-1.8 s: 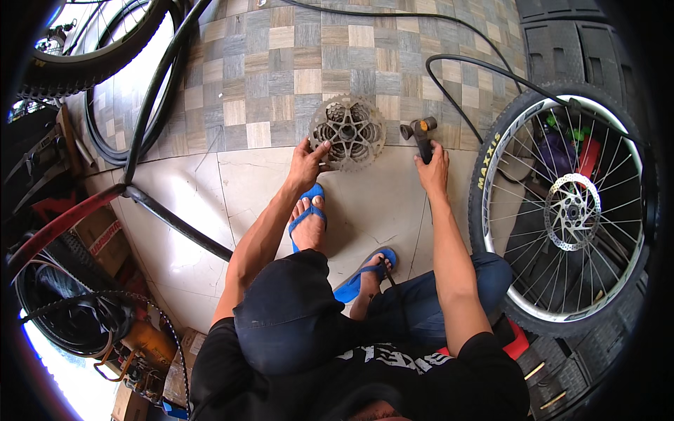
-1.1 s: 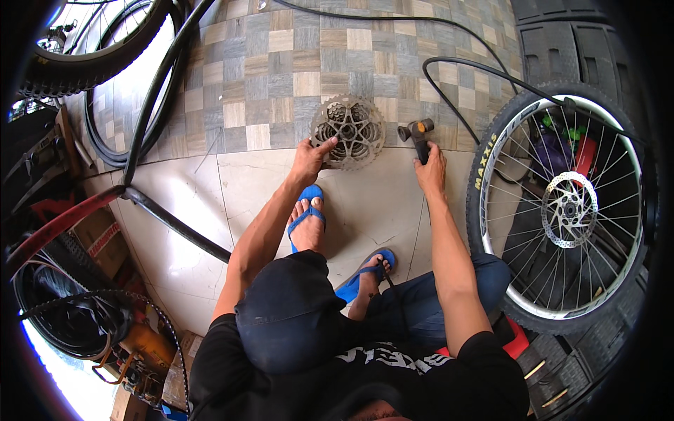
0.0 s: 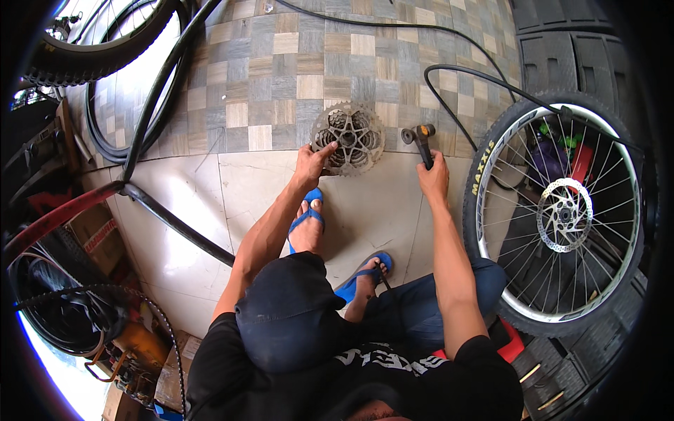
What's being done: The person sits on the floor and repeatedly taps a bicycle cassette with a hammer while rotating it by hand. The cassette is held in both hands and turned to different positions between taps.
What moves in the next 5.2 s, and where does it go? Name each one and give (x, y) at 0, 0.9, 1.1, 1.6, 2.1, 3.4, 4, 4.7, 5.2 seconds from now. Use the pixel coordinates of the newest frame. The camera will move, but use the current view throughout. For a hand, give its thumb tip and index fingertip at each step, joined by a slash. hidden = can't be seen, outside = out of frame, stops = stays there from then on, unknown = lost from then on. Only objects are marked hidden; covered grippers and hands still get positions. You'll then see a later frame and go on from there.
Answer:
metal bicycle cassette: (348, 138) (348, 137) (348, 138) (348, 137) (347, 139) (347, 139) (347, 137) (353, 145) (365, 165)
black-handled hammer: (427, 157) (374, 163) (373, 164) (373, 163) (379, 168) (385, 164) (394, 168) (424, 180) (427, 191)
left hand: (335, 143)/(329, 150) (336, 144)/(327, 151) (337, 144)/(328, 151) (336, 142)/(327, 153) (335, 145)/(331, 152) (334, 145)/(330, 151) (334, 143)/(330, 148) (329, 153)/(332, 147) (339, 160)/(342, 151)
right hand: (423, 161)/(433, 150) (364, 158)/(373, 152) (364, 159)/(373, 153) (364, 159)/(373, 152) (367, 162)/(378, 148) (373, 162)/(384, 151) (387, 161)/(397, 156) (422, 159)/(435, 152) (397, 138)/(384, 127)

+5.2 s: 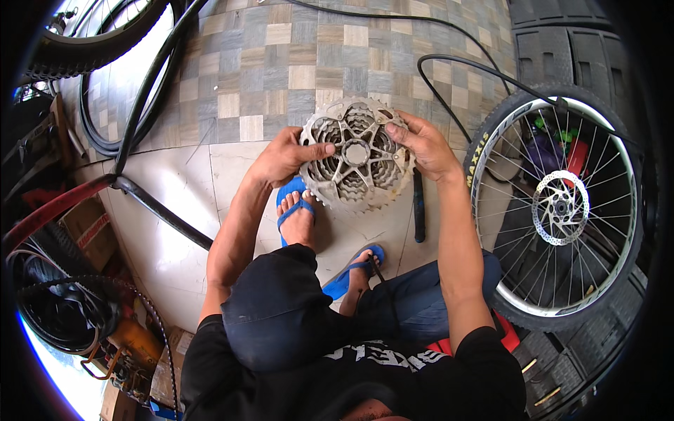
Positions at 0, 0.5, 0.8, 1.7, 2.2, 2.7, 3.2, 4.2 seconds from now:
metal bicycle cassette: (356, 154) (346, 142) (342, 135) stops
black-handled hammer: (418, 189) (418, 189) (418, 189) (418, 189) (419, 173) (403, 168) (366, 163) (372, 163)
left hand: (330, 148)/(333, 139) (330, 145)/(327, 141) (329, 135)/(324, 134) stops
right hand: (389, 126)/(376, 116) (372, 151)/(378, 135) (365, 144)/(378, 131) (363, 147)/(371, 133) (404, 162)/(425, 152) (393, 161)/(400, 162) (359, 157)/(370, 153) (364, 154)/(376, 150)

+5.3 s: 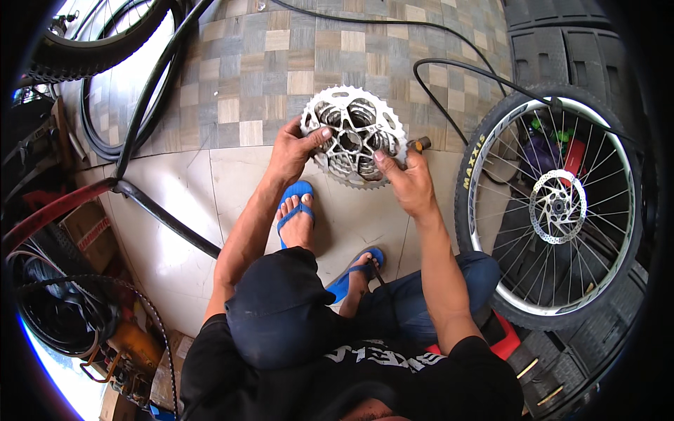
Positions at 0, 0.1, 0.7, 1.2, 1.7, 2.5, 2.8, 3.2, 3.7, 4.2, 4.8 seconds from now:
metal bicycle cassette: (354, 138) (347, 124) (342, 131) (342, 132) (342, 129) (341, 127) (340, 128) (338, 108) (361, 137) (344, 131) (340, 138)
left hand: (328, 131)/(327, 115) (287, 117)/(326, 113) (291, 120)/(324, 114) (276, 116)/(320, 113) (281, 116)/(321, 111) (281, 115)/(320, 110) (281, 115)/(322, 112) (319, 121)/(324, 94) (366, 196)/(371, 145) (323, 135)/(325, 129) (320, 141)/(321, 136)
right hand: (377, 162)/(373, 141) (367, 164)/(363, 136) (350, 166)/(376, 123) (344, 166)/(371, 112) (346, 162)/(371, 112) (347, 159)/(368, 109) (347, 157)/(369, 108) (348, 182)/(369, 111) (399, 153)/(390, 133) (372, 160)/(369, 136) (409, 169)/(427, 155)

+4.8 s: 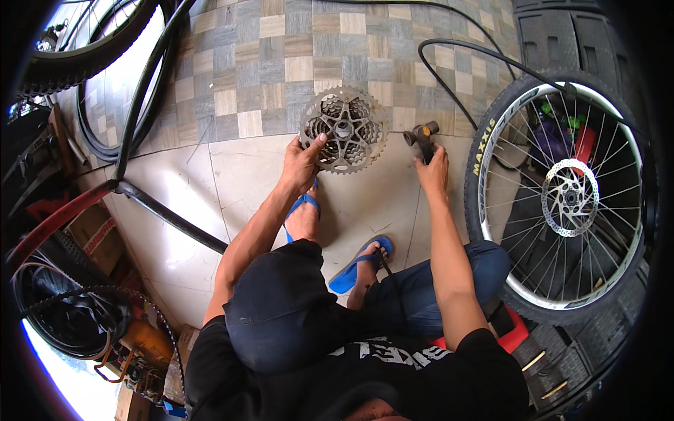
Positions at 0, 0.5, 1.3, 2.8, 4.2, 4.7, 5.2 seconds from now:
black-handled hammer: (429, 158) (429, 157) (429, 158) (394, 160) (372, 159) (379, 160) (388, 158)
right hand: (416, 158)/(435, 143) (422, 158)/(436, 145) (423, 158)/(434, 147) (390, 156)/(396, 149) (366, 153)/(375, 143) (369, 156)/(379, 145) (378, 153)/(388, 146)

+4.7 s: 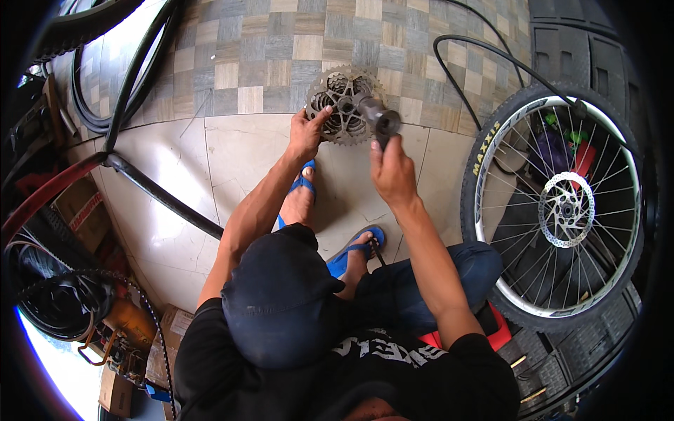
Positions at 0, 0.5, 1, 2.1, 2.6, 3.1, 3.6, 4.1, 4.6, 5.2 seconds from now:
metal bicycle cassette: (344, 105) (347, 104) (344, 112) (344, 111) (345, 112) (358, 107) (397, 147) (416, 108) (382, 120) (352, 97)
black-handled hammer: (385, 149) (395, 151) (394, 153) (393, 144) (388, 145) (436, 149) (484, 155) stops
left hand: (330, 107)/(328, 108) (330, 107)/(329, 106) (328, 112)/(326, 114) (329, 113)/(327, 113) (328, 116)/(327, 116) (328, 114)/(329, 105) (357, 157)/(389, 137) (385, 174)/(375, 85) (287, 85)/(348, 84) (262, 96)/(330, 72)
right hand: (374, 144)/(385, 134) (383, 142)/(393, 136) (383, 144)/(393, 139) (374, 133)/(385, 124) (370, 134)/(383, 129) (425, 145)/(437, 142) (477, 124)/(413, 120) (429, 135)/(425, 113) (428, 139)/(423, 110) (356, 145)/(396, 84)

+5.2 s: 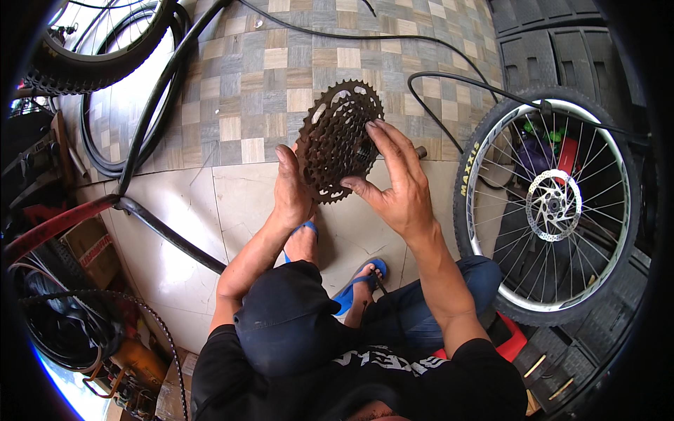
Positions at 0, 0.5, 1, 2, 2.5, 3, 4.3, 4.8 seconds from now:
metal bicycle cassette: (339, 141) (341, 140) (341, 140) (342, 141) (351, 129) (352, 135) (378, 156) (379, 152)
left hand: (267, 145)/(320, 122) (277, 137)/(323, 119) (282, 135)/(323, 120) unknown
right hand: (346, 179)/(372, 126) (346, 178)/(362, 124) (346, 175)/(360, 124) (347, 174)/(362, 125) (363, 161)/(372, 123) (360, 157)/(359, 125) (452, 158)/(416, 134) (452, 154)/(416, 133)

